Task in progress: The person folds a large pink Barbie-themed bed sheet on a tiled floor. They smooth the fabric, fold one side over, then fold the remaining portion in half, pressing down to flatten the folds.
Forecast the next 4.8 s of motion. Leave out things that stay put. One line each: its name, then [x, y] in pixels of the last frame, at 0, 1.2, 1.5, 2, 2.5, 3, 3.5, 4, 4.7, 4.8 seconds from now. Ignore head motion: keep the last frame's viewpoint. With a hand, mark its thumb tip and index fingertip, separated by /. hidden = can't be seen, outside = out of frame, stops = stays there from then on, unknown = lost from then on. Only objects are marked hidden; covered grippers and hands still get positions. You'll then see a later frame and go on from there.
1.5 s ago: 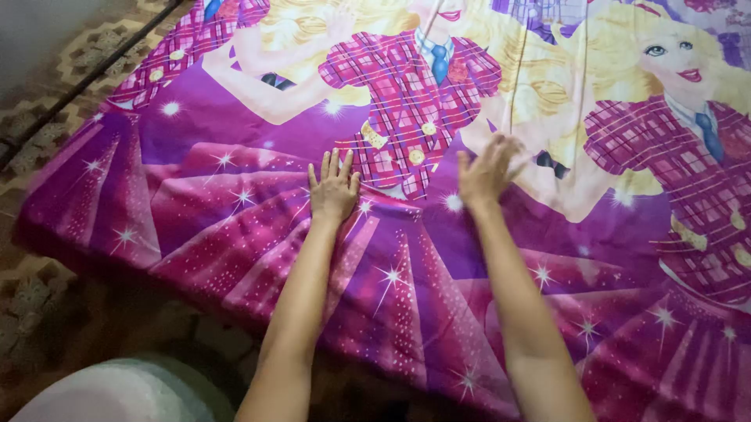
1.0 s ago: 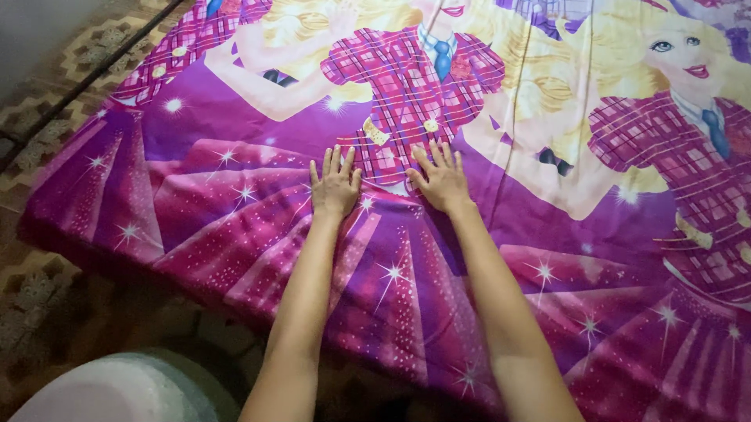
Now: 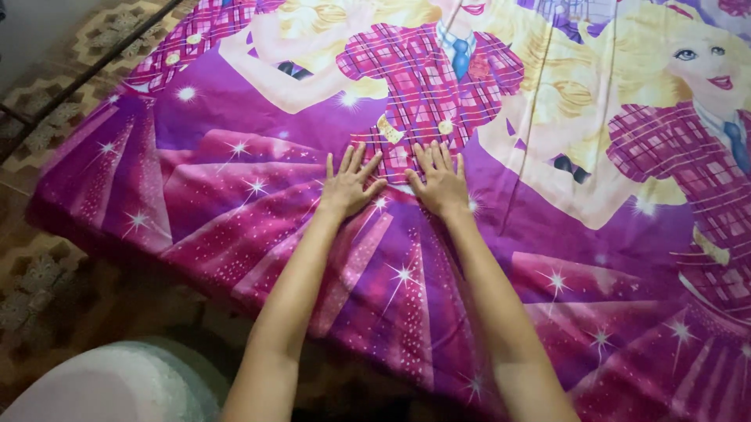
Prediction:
left hand: [386, 183]/[380, 155] [377, 174]/[366, 151] [377, 173]/[366, 147] [376, 173]/[365, 148] [375, 173]/[365, 149] [374, 173]/[364, 149] [373, 173]/[364, 150] [343, 165]/[334, 141] [400, 193]/[400, 163] [399, 193]/[399, 164]
right hand: [404, 171]/[416, 146] [406, 172]/[414, 149] [427, 170]/[434, 148] [517, 162]/[544, 150] [417, 185]/[425, 158] [511, 173]/[528, 154] [447, 151]/[476, 120] [415, 182]/[419, 158] [424, 176]/[429, 154] [425, 176]/[431, 153]

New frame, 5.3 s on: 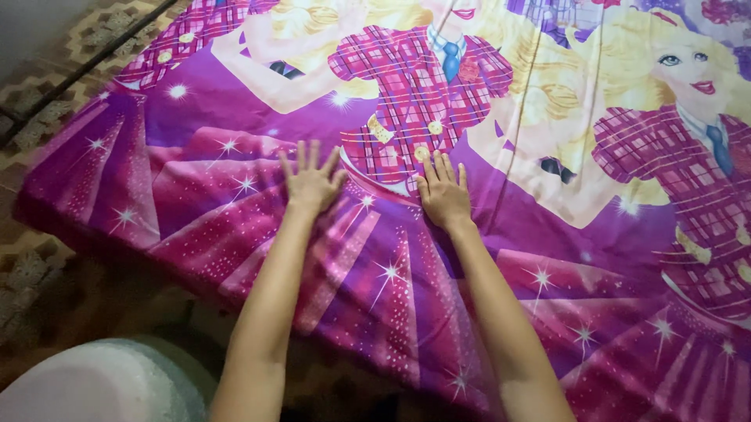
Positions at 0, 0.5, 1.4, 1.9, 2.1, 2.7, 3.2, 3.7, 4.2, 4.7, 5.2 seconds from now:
pink Barbie bed sheet: [438, 170] [437, 173] [436, 175] [435, 175] [436, 176] [435, 176] [433, 175] [434, 176] [432, 176] [421, 170] [435, 179]
left hand: [346, 171]/[338, 148] [389, 169]/[387, 136] [288, 158]/[278, 137] [396, 186]/[392, 158] [393, 186]/[388, 160] [327, 153]/[300, 134] [402, 196]/[404, 167] [356, 175]/[345, 150] [230, 156]/[209, 148] [355, 152]/[349, 130] [353, 151]/[351, 131]
right hand: [417, 178]/[425, 156] [420, 178]/[426, 155] [422, 179]/[430, 156] [421, 179]/[429, 154] [421, 179]/[429, 154] [419, 179]/[427, 155] [421, 177]/[428, 155] [420, 178]/[426, 156] [419, 176]/[426, 162] [378, 160]/[381, 130] [517, 155]/[533, 139]

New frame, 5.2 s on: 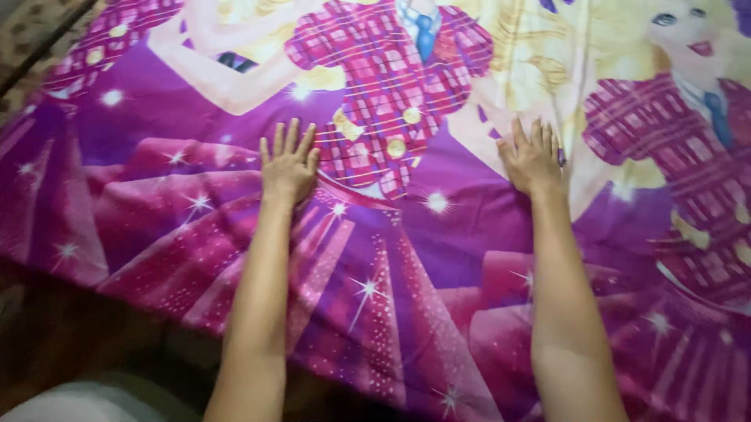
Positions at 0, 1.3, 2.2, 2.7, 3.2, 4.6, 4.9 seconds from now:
pink Barbie bed sheet: [411, 173] [482, 201] [505, 208] [517, 204] [509, 207] [445, 178] [440, 162]
left hand: [318, 150]/[313, 127] [450, 128]/[421, 96] [457, 154]/[454, 130] [574, 212]/[580, 183] [542, 176]/[542, 149] [440, 133]/[433, 105] [333, 158]/[318, 129]
right hand: [498, 141]/[516, 121] [587, 167]/[623, 149] [704, 254]/[732, 243] [607, 215]/[617, 192] [679, 228]/[709, 216] [532, 140]/[563, 111] [422, 141]/[448, 109]

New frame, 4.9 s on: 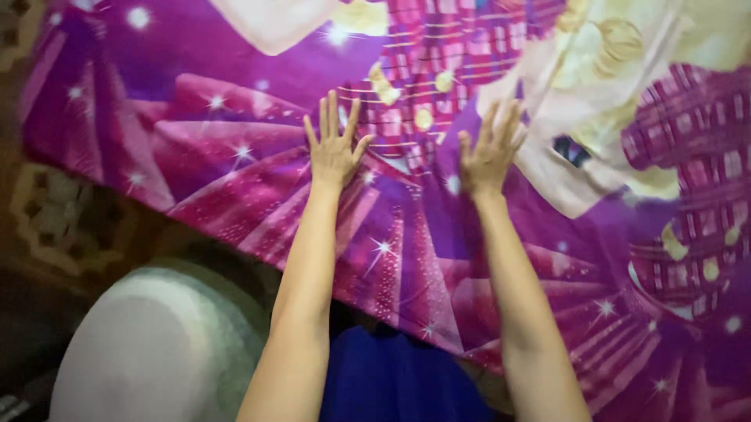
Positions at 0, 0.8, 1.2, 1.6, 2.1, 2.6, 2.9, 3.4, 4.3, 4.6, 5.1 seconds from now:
pink Barbie bed sheet: [469, 158] [313, 106] [278, 82] [265, 54] outside outside outside outside outside outside outside
left hand: [371, 135]/[359, 102] [153, 164]/[120, 147] [143, 180]/[124, 158] [127, 169]/[126, 156] [81, 164]/[86, 162] outside outside [46, 124]/[37, 101] [50, 79]/[55, 77] [18, 64]/[46, 87] outside
right hand: [458, 130]/[493, 101] [193, 157]/[189, 104] [194, 159]/[208, 112] [194, 157]/[203, 107] [141, 110]/[156, 103] outside outside outside outside outside outside

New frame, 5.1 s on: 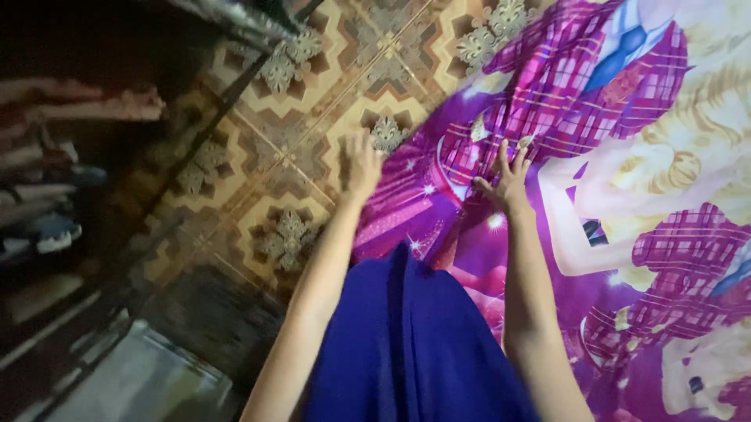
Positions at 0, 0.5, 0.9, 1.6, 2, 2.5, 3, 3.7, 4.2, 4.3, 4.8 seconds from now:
pink Barbie bed sheet: [598, 205] [628, 228] [653, 248] [626, 233] [614, 222] [623, 214] [650, 213] [700, 183] [551, 216] stops
left hand: [383, 151]/[377, 138] [479, 143]/[473, 123] [465, 145]/[465, 132] [525, 95]/[530, 73] [521, 106]/[546, 81] [537, 92]/[542, 45] [588, 65]/[574, 36] [657, 32]/[687, 0] outside outside outside
right hand: [470, 179]/[503, 140] [473, 178]/[502, 140] [503, 174]/[529, 145] [554, 153]/[595, 154] [525, 139]/[549, 123] [529, 140]/[552, 126] [537, 134]/[564, 118] [701, 78]/[723, 101] [727, 19]/outside [734, 26]/outside outside

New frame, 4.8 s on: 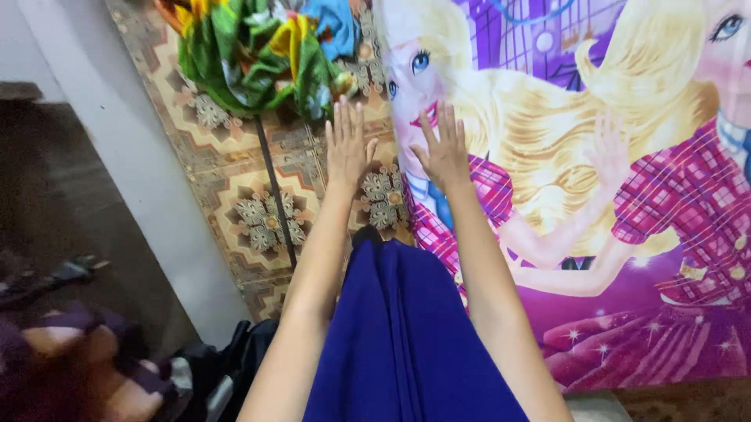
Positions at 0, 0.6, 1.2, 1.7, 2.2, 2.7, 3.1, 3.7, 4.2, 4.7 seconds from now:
left hand: [377, 137]/[359, 103] [364, 97]/[350, 41] outside outside outside outside outside outside outside outside
right hand: [409, 144]/[420, 110] [475, 84]/[511, 39] outside outside outside outside outside outside outside outside

